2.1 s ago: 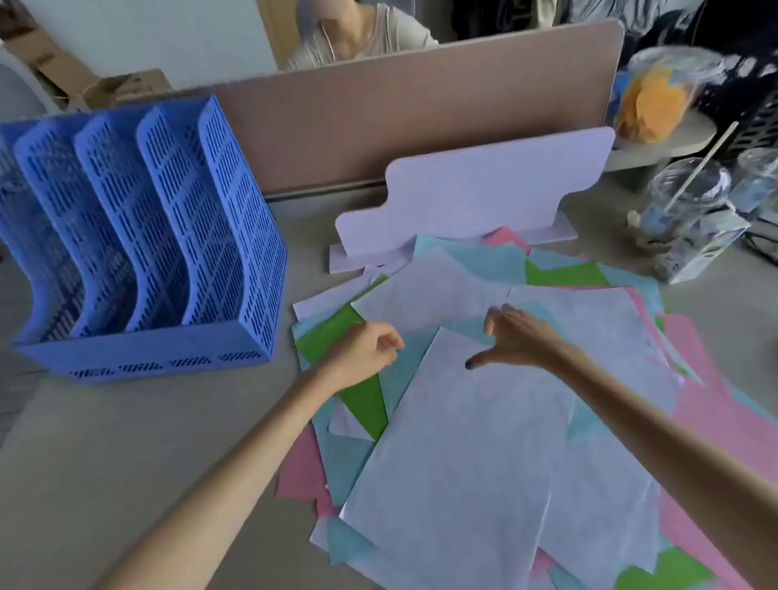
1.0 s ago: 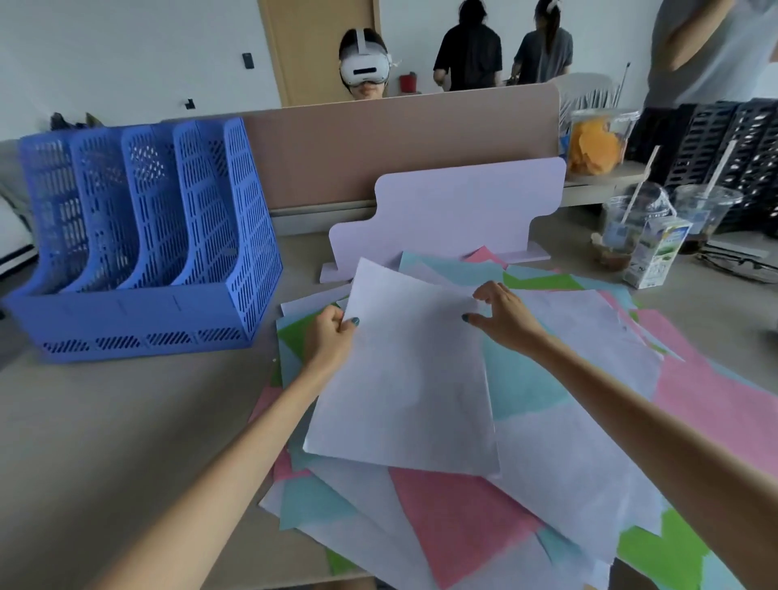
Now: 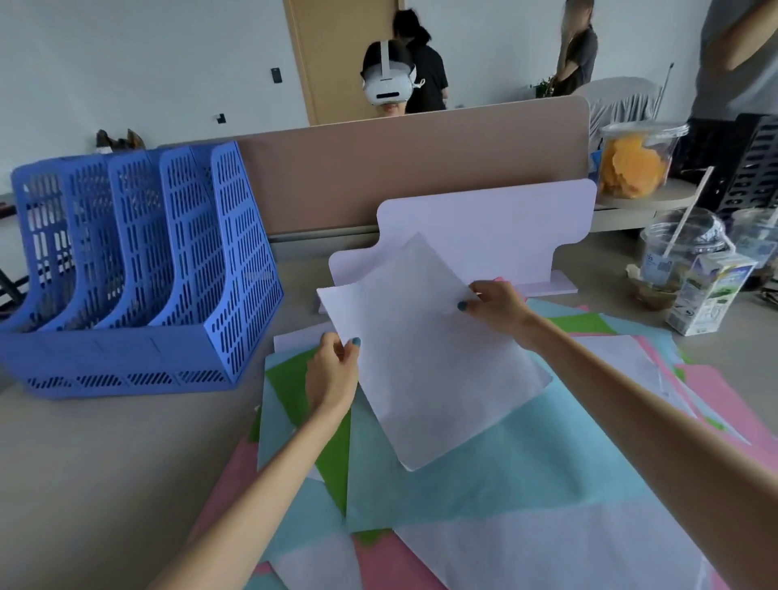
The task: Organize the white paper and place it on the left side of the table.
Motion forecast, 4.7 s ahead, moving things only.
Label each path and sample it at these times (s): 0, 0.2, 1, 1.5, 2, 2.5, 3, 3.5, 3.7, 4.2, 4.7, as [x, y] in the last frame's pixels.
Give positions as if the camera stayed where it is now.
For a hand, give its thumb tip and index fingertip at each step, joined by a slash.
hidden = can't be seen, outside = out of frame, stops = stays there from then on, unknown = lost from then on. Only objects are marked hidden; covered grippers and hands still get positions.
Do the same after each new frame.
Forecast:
white paper sheets: [425, 347] [426, 303] [412, 198] [455, 368] [499, 406] [496, 399] [474, 387] [530, 413] [545, 423] [552, 401] [554, 404]
light blue paper sheets: [492, 450] [492, 450] [492, 450] [492, 450] [492, 450] [492, 450] [492, 450] [492, 450] [492, 450] [408, 484] [371, 407]
left hand: [354, 337]/[346, 353] [364, 317]/[345, 312] [352, 230]/[363, 226] [406, 344]/[405, 331] [451, 366]/[447, 354] [454, 370]/[442, 361] [427, 369]/[422, 351] [466, 370]/[468, 346] [490, 366]/[490, 361] [410, 365]/[419, 357] [300, 364]/[302, 353]
right hand: [462, 306]/[467, 308] [475, 271]/[479, 278] [488, 183]/[479, 184] [542, 354]/[537, 353] [621, 412]/[661, 374] [631, 392]/[639, 373] [621, 304]/[595, 321] [619, 334]/[595, 341] [593, 401]/[587, 383] [599, 378]/[595, 362] [602, 375]/[594, 361]

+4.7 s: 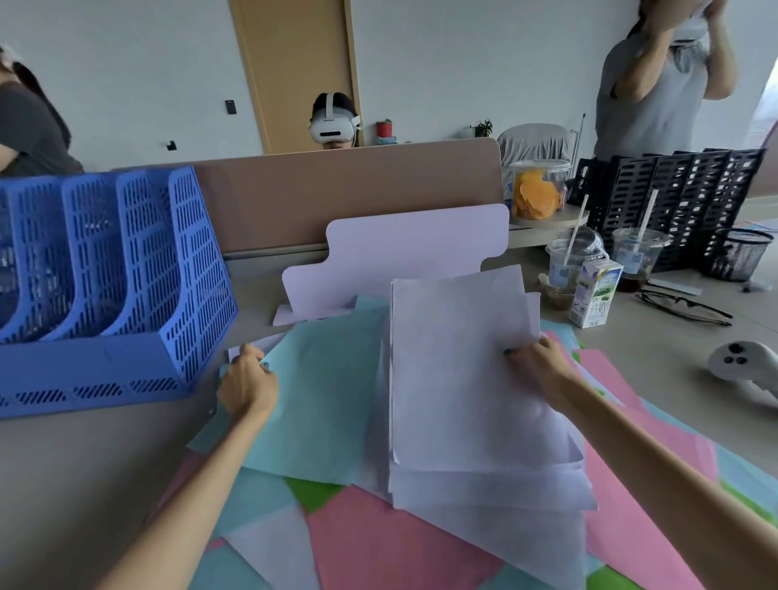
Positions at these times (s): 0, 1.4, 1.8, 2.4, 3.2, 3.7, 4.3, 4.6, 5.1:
white paper sheets: [474, 383] [441, 448] [440, 444] [432, 423] [494, 408] [519, 360] [521, 350] [524, 350] [519, 311]
light blue paper sheets: [319, 395] [256, 400] stops
left hand: [253, 368]/[256, 358] [349, 421]/[352, 400] [348, 424]/[350, 403] [336, 410]/[341, 383] [411, 370]/[404, 401] [386, 384]/[375, 375] [458, 330]/[454, 313] [458, 321]/[448, 295] [435, 280]/[423, 250]
right hand: [514, 359]/[507, 348] [547, 395]/[551, 389] [534, 399]/[528, 393] [551, 392]/[566, 394] [529, 397]/[531, 393] [567, 370]/[556, 367] [574, 371]/[570, 361] [554, 359]/[537, 334] [560, 292]/[559, 257]

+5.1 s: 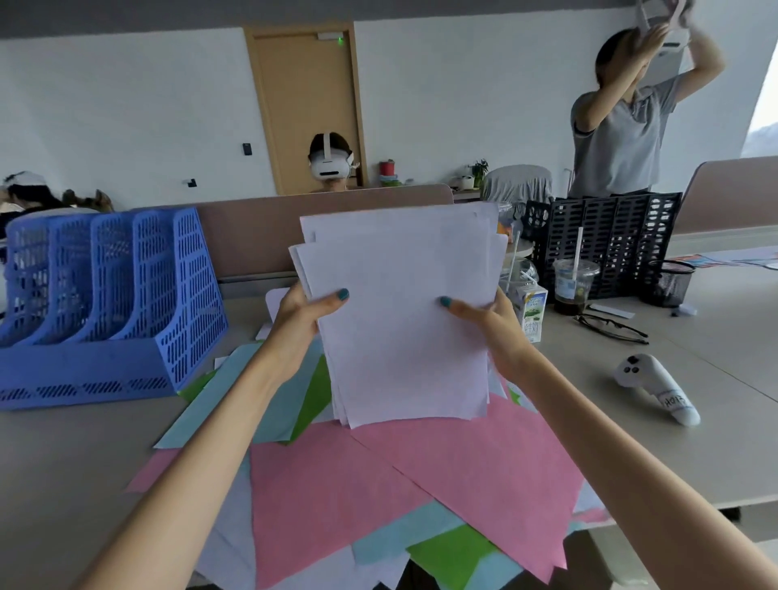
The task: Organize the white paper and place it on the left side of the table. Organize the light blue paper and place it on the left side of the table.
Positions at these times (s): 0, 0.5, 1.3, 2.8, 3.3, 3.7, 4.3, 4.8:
white paper sheets: [404, 316] [400, 321] [330, 319] outside outside stops
light blue paper sheets: [237, 392] [237, 392] [237, 392] [237, 392] [237, 392] [237, 392] [237, 392] [259, 412]
left hand: [350, 294]/[348, 273] [375, 310]/[366, 288] [292, 329]/[296, 316] outside outside [59, 447]/[79, 443] [230, 425]/[237, 399] [210, 417]/[227, 403]
right hand: [442, 304]/[456, 279] [433, 325]/[435, 313] [359, 329]/[361, 325] outside outside/[2, 468] [138, 454]/[128, 456] [302, 411]/[303, 405] [297, 396]/[305, 390]

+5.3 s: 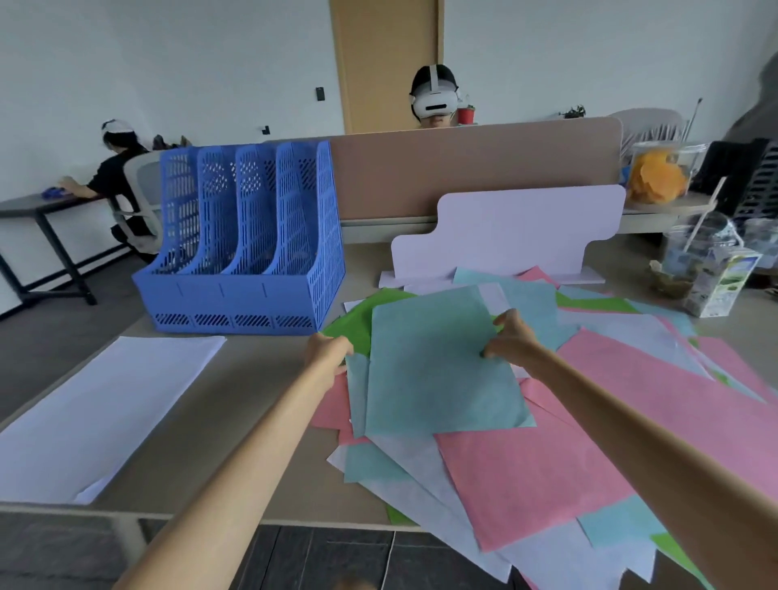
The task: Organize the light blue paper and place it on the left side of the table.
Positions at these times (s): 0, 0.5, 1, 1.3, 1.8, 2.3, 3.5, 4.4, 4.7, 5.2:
light blue paper sheets: [440, 362] [447, 364] [449, 359] [447, 360] [441, 342] [453, 345] [469, 323] [465, 319] [470, 319] [472, 323]
left hand: [348, 355]/[343, 347] [364, 350]/[369, 353] [307, 248]/[314, 250] [299, 192]/[306, 201] [376, 316]/[381, 328] [393, 337]/[381, 334] [421, 317]/[427, 306] [419, 315]/[423, 303] [422, 315]/[426, 303] [424, 311]/[429, 303]
right hand: [487, 357]/[492, 333] [495, 346]/[483, 335] [505, 346]/[485, 336] [500, 342]/[494, 318] [514, 330]/[510, 338] [510, 342]/[498, 334] [561, 312]/[569, 317] [566, 246]/[594, 255] [599, 306]/[602, 303] [553, 305]/[566, 306]

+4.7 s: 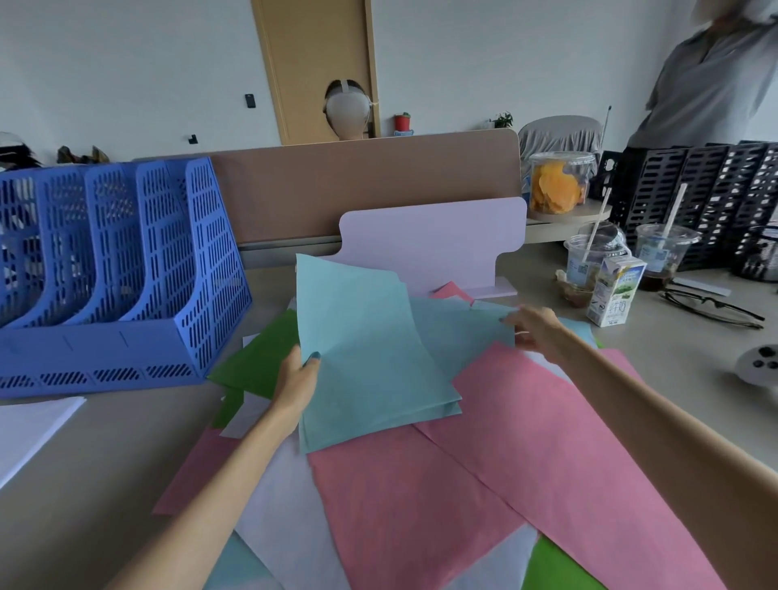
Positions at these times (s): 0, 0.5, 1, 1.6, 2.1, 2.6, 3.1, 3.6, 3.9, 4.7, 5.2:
light blue paper sheets: [368, 353] [372, 357] [386, 365] [378, 302] [379, 242] [373, 251] [373, 319] [348, 289] [354, 305] [149, 390] [11, 473]
left hand: [316, 353]/[322, 337] [320, 347]/[326, 336] [323, 359]/[327, 360] [312, 306]/[309, 289] [304, 248]/[285, 226] [317, 254]/[308, 228] [298, 262]/[293, 256] [298, 280]/[296, 264] [316, 312]/[314, 301] [45, 419]/[74, 391] outside
right hand: [503, 326]/[505, 322] [461, 326]/[474, 327] [451, 320]/[454, 317] [435, 239]/[453, 246] [417, 179]/[425, 166] [419, 195]/[409, 179] [410, 247]/[396, 239] [390, 300]/[388, 288] [382, 328]/[380, 315] [149, 402]/[141, 401] outside/[7, 486]

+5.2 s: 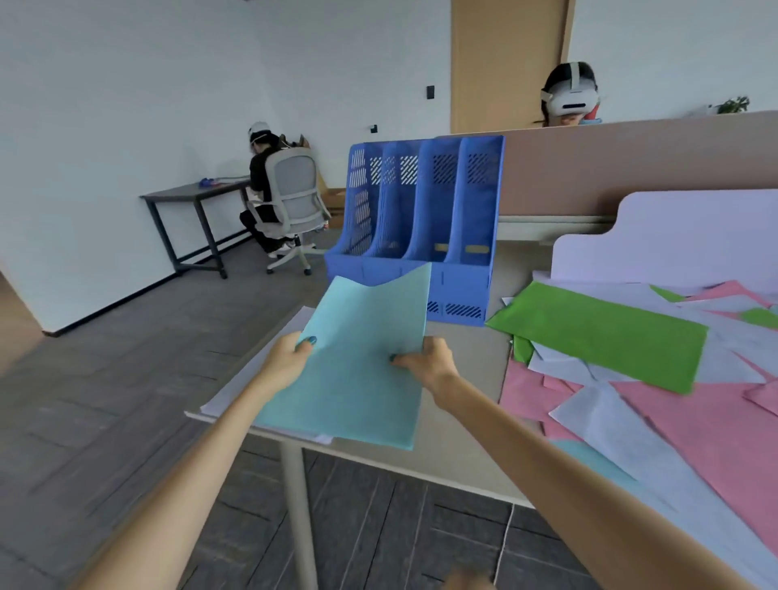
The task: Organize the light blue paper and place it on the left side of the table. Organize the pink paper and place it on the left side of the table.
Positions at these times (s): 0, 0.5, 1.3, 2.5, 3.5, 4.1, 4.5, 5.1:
light blue paper sheets: [359, 359] [337, 376] [339, 367] stops
pink paper sheets: [717, 444] [717, 444] [717, 444] [717, 444] [748, 463] outside outside outside
left hand: [310, 341]/[310, 354] [292, 350]/[283, 350] [403, 341]/[405, 341] [764, 437]/[763, 429] [630, 400]/[633, 385] [663, 397]/[687, 385] outside outside
right hand: [394, 362]/[397, 362] [373, 382]/[393, 362] [455, 352]/[455, 356] outside outside outside outside outside

